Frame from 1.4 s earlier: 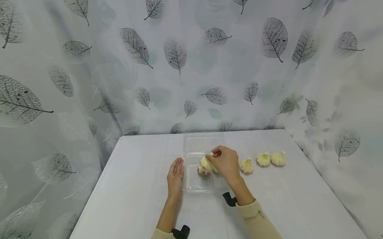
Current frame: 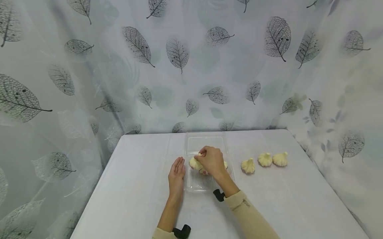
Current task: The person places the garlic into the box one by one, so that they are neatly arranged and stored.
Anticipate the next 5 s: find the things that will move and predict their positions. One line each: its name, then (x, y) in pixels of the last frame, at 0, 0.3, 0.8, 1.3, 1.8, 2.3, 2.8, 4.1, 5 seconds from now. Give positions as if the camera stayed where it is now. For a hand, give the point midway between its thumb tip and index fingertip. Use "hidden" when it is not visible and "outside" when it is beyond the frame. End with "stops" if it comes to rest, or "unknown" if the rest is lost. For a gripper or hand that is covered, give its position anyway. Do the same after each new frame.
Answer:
right hand: (199, 156) (197, 157) (196, 159) (197, 159) (202, 158) (215, 154) (232, 152) (252, 159) (253, 160)

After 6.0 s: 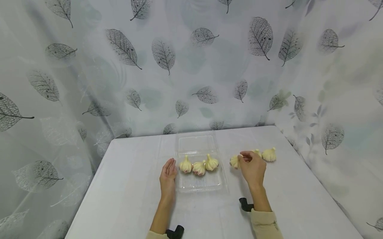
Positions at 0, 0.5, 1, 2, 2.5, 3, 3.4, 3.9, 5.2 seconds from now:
white garlic bulb: (235, 162) (232, 161) (226, 162) (213, 170) (211, 173) (212, 177) stops
right hand: (242, 155) (239, 153) (231, 155) (218, 163) (215, 168) (216, 170) (215, 171) (214, 170) (242, 151)

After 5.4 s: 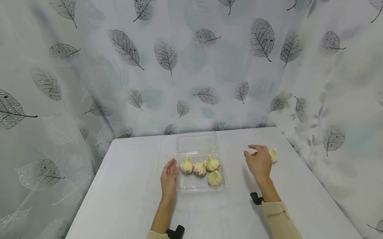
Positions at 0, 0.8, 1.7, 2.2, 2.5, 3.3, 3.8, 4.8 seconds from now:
white garlic bulb: hidden (253, 157) (251, 158) (247, 155) (245, 153) (232, 158) (225, 161) (210, 167)
right hand: (249, 149) (258, 150) (258, 152) (254, 149) (252, 148) (238, 152) (231, 156) (216, 161)

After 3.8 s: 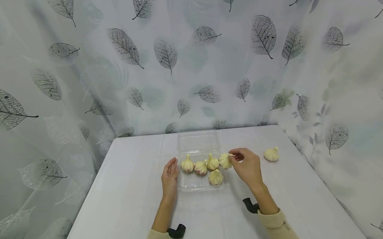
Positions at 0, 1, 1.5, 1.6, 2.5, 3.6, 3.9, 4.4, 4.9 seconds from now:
white garlic bulb: (226, 161) (211, 166) (203, 173) (202, 173) (199, 178) stops
right hand: (232, 155) (217, 161) (208, 167) (207, 168) (203, 173) (202, 175) (204, 174) (220, 160) (242, 150)

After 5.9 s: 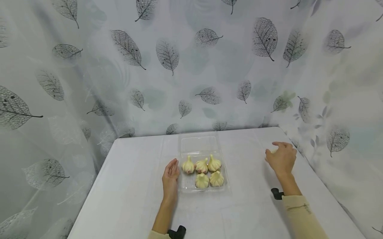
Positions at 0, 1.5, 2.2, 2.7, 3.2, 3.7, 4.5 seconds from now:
white garlic bulb: (272, 152) (271, 155) (264, 154) (261, 153) (251, 155) (244, 156) (235, 156)
right hand: (273, 147) (279, 149) (272, 148) (269, 147) (259, 149) (252, 150) (242, 150)

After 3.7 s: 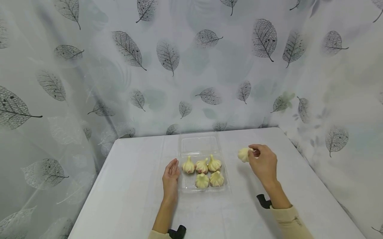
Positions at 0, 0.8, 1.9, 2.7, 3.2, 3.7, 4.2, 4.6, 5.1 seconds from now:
white garlic bulb: (244, 155) (235, 155) (217, 156) (206, 161) (199, 165) (192, 170) (188, 174) (187, 178) (185, 181)
right hand: (252, 149) (242, 150) (222, 151) (211, 156) (204, 159) (196, 165) (192, 168) (189, 173) (187, 177)

